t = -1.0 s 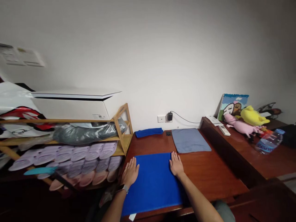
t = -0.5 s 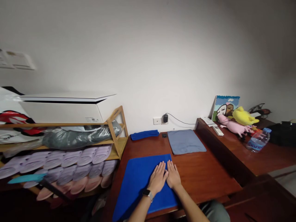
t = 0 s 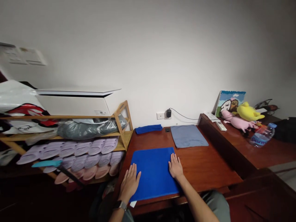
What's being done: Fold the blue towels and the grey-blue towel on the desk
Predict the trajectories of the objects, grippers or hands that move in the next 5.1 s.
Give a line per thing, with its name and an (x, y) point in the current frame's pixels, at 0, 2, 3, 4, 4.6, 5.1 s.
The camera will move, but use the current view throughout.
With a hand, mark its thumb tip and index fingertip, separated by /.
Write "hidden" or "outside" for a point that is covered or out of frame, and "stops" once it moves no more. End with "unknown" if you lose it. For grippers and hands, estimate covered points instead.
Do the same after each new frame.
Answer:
blue towel: (154, 173) (155, 172) (188, 127) (188, 136) stops
blue towel: (148, 129) (148, 129) (148, 129) (148, 129) (147, 128) (153, 148)
right hand: (170, 163)/(171, 156) (194, 181)/(186, 176) (214, 116)/(212, 117) (190, 154)/(187, 153) (158, 131)/(159, 128) (163, 155)/(163, 158)

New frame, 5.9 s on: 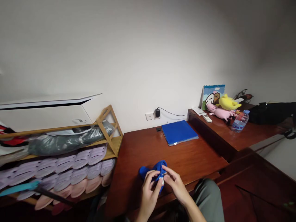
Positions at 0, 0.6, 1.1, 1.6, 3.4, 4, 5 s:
blue towel: (153, 171) (152, 173) (153, 175) (156, 176) (151, 183) (153, 146) (159, 174)
left hand: (159, 178)/(159, 173) (157, 178)/(158, 176) (158, 180)/(158, 176) (158, 179)/(157, 174) (79, 174)/(75, 173) (91, 163)/(90, 163) (106, 199)/(111, 194)
right hand: (164, 177)/(160, 167) (156, 188)/(158, 169) (161, 179)/(160, 171) (161, 178)/(163, 167) (223, 146)/(228, 145) (211, 136)/(210, 134) (203, 163)/(202, 162)

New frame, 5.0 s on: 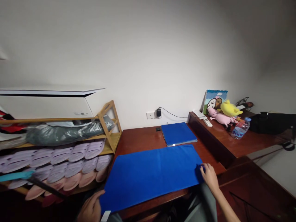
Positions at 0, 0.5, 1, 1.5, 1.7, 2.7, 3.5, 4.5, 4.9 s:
left hand: (101, 196)/(106, 191) (119, 177)/(119, 169) (126, 161)/(126, 155) (126, 162)/(124, 155) (126, 161)/(124, 155) (124, 161)/(121, 155) stops
right hand: (201, 167)/(199, 166) (185, 167)/(184, 160) (159, 156)/(160, 150) (187, 150)/(188, 145) (186, 149)/(186, 144) (190, 149)/(191, 145) (160, 156)/(160, 150) (156, 153)/(156, 147) (175, 153)/(176, 148)

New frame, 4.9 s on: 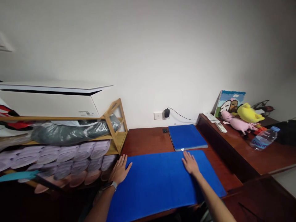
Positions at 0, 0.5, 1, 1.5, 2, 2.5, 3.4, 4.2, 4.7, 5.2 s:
left hand: (131, 163)/(127, 155) (131, 163)/(127, 155) (131, 163)/(127, 155) (130, 162)/(126, 155) (130, 162)/(126, 155) (130, 163)/(127, 155) (143, 183)/(144, 172) (131, 192)/(131, 179) (131, 197)/(130, 182) unknown
right hand: (183, 158)/(184, 152) (199, 156)/(200, 151) (154, 161)/(154, 153) (201, 156)/(202, 151) (158, 161)/(159, 152) (199, 157)/(200, 152) (165, 178)/(165, 167) (161, 173)/(162, 163) (173, 175)/(174, 164) (199, 163)/(200, 158)

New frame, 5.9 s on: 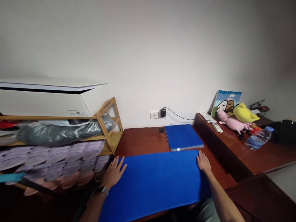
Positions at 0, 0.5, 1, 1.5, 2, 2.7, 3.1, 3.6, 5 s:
right hand: (196, 156)/(197, 152) (169, 158)/(169, 150) (188, 157)/(189, 151) (193, 155)/(193, 151) (159, 163)/(159, 155) (193, 156)/(193, 151) (138, 166)/(139, 157) (190, 157)/(192, 151) (194, 158)/(196, 153)

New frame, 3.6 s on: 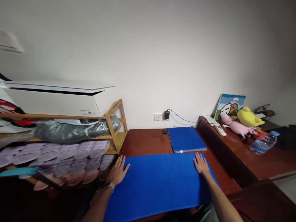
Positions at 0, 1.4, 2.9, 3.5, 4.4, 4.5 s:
right hand: (193, 159)/(195, 153) (197, 161)/(199, 155) (199, 161)/(200, 155) (175, 159)/(173, 153) (201, 162)/(202, 156) (200, 161)/(202, 156)

